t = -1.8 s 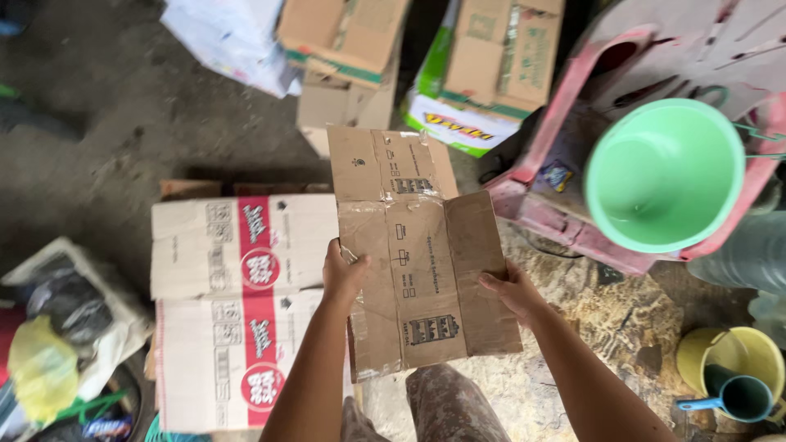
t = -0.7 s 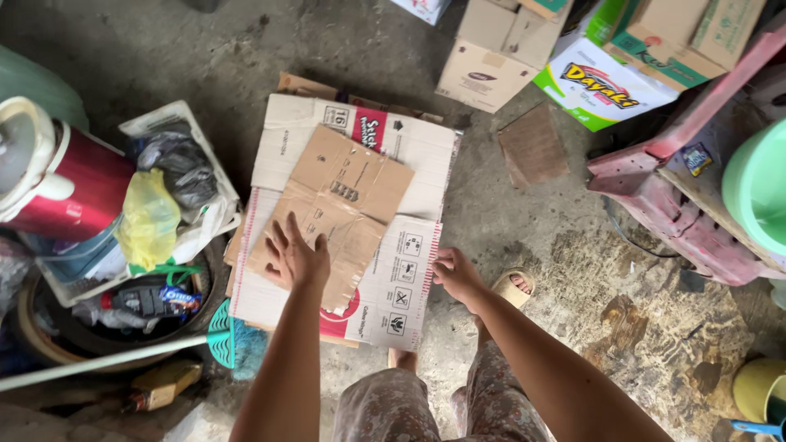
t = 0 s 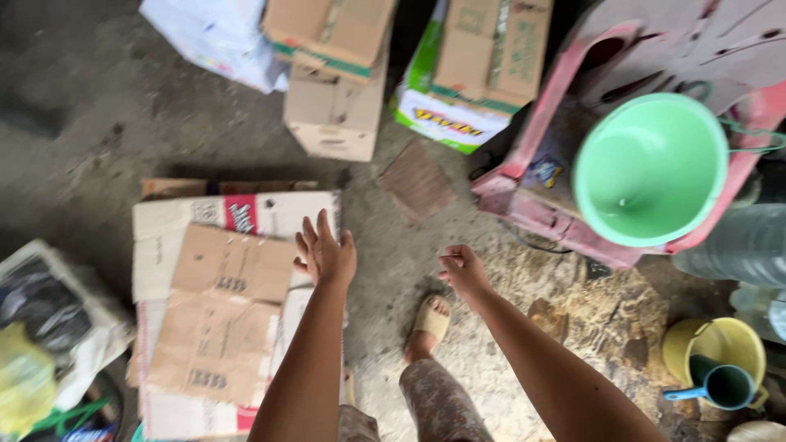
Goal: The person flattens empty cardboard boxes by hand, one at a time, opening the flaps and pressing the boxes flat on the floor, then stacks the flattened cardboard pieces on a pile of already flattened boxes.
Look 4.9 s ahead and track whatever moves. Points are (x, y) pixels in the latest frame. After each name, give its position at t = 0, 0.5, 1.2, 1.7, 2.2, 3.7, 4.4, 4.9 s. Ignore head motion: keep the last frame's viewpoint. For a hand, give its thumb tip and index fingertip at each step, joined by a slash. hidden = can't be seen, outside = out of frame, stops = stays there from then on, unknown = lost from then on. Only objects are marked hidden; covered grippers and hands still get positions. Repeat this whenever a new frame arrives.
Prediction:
brown Rio cardboard box with teal stripe: (494, 52) (494, 52) (494, 52) (485, 38) (481, 44) (525, 8) (498, 19) (531, 47)
left hand: (347, 233)/(321, 210) (443, 184)/(423, 154) (451, 116)/(453, 64) (438, 117)/(460, 64) (422, 127)/(446, 76) (469, 127)/(456, 111) (459, 79)/(460, 86) (482, 66)/(485, 67)
right hand: (444, 259)/(446, 251) (512, 220)/(513, 216) (483, 132)/(507, 121) (472, 119)/(520, 96) (520, 111)/(520, 113) (581, 58)/(585, 58) (510, 94)/(509, 88) (610, 81)/(602, 81)

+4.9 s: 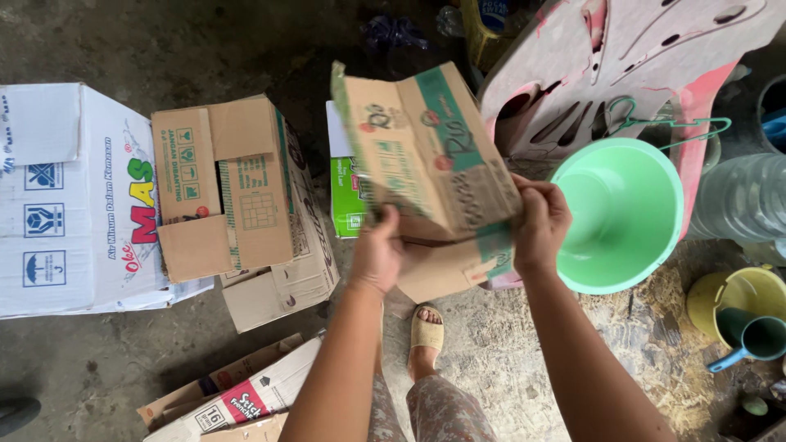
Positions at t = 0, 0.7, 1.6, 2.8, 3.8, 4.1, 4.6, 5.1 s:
brown Rio cardboard box with teal stripe: (432, 178) (387, 195) (415, 184) (370, 164) (417, 173) (398, 178) (351, 226) (388, 275)
left hand: (391, 207)/(395, 201) (299, 262)/(300, 251) (422, 213)/(377, 185) (321, 181)/(316, 184) (347, 216)/(340, 219) (330, 232)/(336, 249) (295, 280)/(305, 261) (311, 373)/(328, 357)
right hand: (528, 191)/(520, 190) (439, 205)/(449, 209) (439, 203)/(443, 214) (462, 222)/(472, 225) (503, 195)/(511, 180) (499, 218)/(504, 207) (466, 350)/(458, 324) (514, 352)/(542, 321)

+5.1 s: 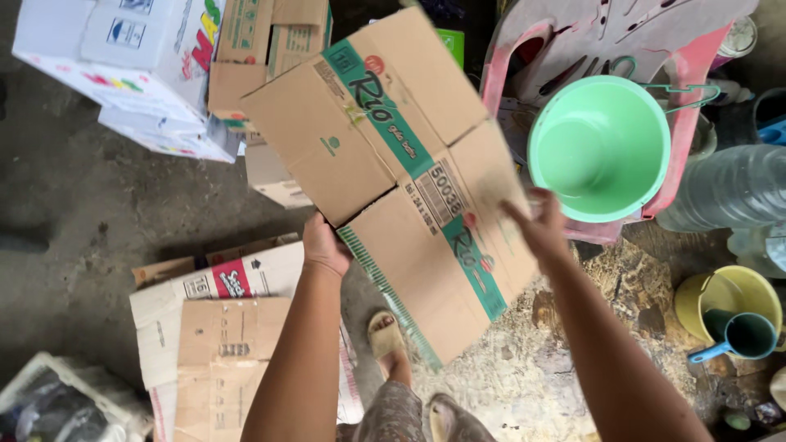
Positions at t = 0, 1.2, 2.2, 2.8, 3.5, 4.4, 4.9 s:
brown Rio cardboard box with teal stripe: (399, 190) (310, 302) (220, 349) stops
green and white Dayaki cardboard box: (451, 45) (451, 45) (451, 45) (451, 45) (451, 45) (402, 37) (405, 31)
left hand: (329, 202)/(345, 194) (196, 436)/(166, 420) (265, 373)/(218, 362) (377, 251)/(341, 233) (366, 129)/(339, 114) (411, 123)/(385, 110) (391, 127)/(371, 105)
right hand: (505, 207)/(532, 197) (360, 383)/(359, 373) (405, 348)/(414, 325) (473, 263)/(479, 249) (436, 144)/(440, 141) (431, 120)/(439, 98) (427, 118)/(429, 108)

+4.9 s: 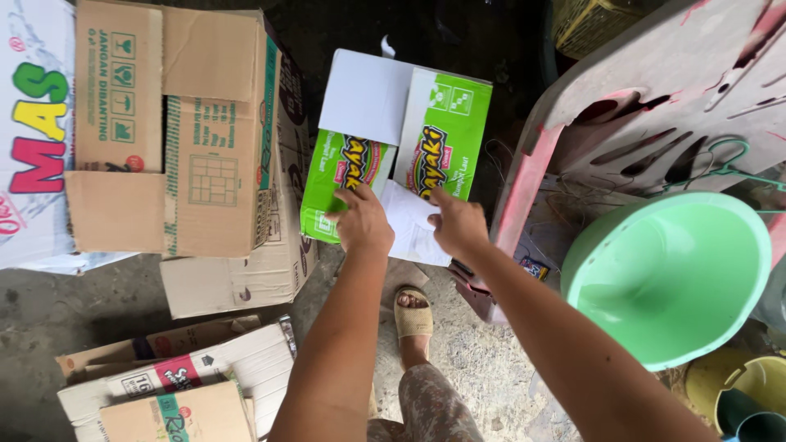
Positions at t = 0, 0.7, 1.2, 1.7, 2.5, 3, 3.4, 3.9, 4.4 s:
green and white Dayaki cardboard box: (397, 157) (392, 185) (402, 237) (404, 318) (338, 381) (439, 408) (478, 426) (483, 422) outside
left hand: (378, 224)/(348, 192) (350, 258)/(346, 251) (355, 345)/(355, 338) outside outside outside outside outside outside
right hand: (430, 218)/(432, 200) (449, 276)/(450, 268) (423, 359)/(450, 329) outside outside outside outside outside outside

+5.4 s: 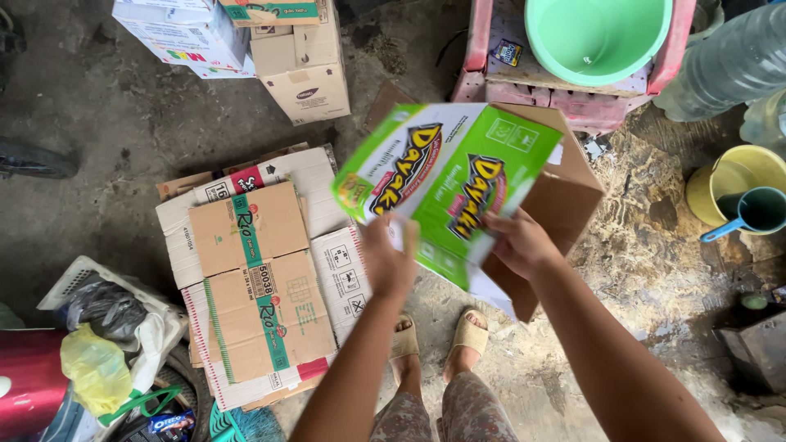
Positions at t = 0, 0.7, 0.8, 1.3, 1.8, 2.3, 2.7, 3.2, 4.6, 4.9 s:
green and white Dayaki cardboard box: (464, 196) (425, 181) (422, 187) (368, 213) (431, 223) (483, 233) (507, 215) (497, 217) (423, 181) (448, 163)
left hand: (413, 226)/(396, 220) (307, 178)/(297, 190) (313, 179)/(300, 192) (421, 209)/(403, 215) (461, 299)/(450, 294) (457, 300)/(442, 287) (466, 260)/(452, 241) (414, 241)/(413, 197) (357, 208)/(352, 211) (380, 206)/(378, 208)
right hand: (492, 212)/(487, 203) (537, 217)/(520, 214) (538, 218)/(522, 218) (481, 190)/(492, 176) (431, 214)/(433, 203) (462, 191)/(474, 195) (479, 197)/(489, 209) (483, 202)/(492, 213) (491, 242)/(501, 255) (480, 258)/(482, 262)

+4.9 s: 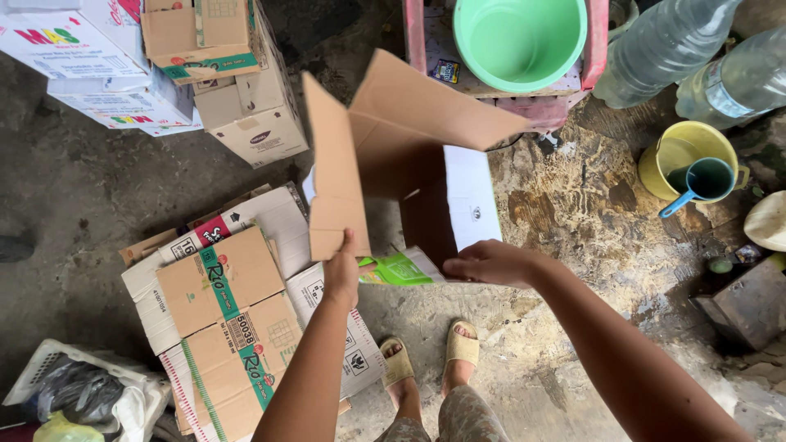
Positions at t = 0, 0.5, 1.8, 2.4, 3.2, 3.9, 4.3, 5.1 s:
green and white Dayaki cardboard box: (405, 178) (436, 193) (407, 204) (413, 192) (401, 204) (408, 221) (351, 176) (149, 370)
left hand: (347, 228)/(347, 230) (380, 242)/(383, 230) (421, 287)/(380, 225) (404, 321)/(387, 304) (379, 215)/(374, 209) (381, 206)/(362, 195) (348, 258)/(311, 248) (169, 377)/(139, 353)
right hand: (449, 264)/(453, 267) (503, 152)/(516, 142) (501, 150)/(504, 162) (521, 158)/(518, 175) (443, 188)/(446, 201) (422, 229)/(420, 216) (438, 176)/(434, 152) (256, 263)/(260, 251)

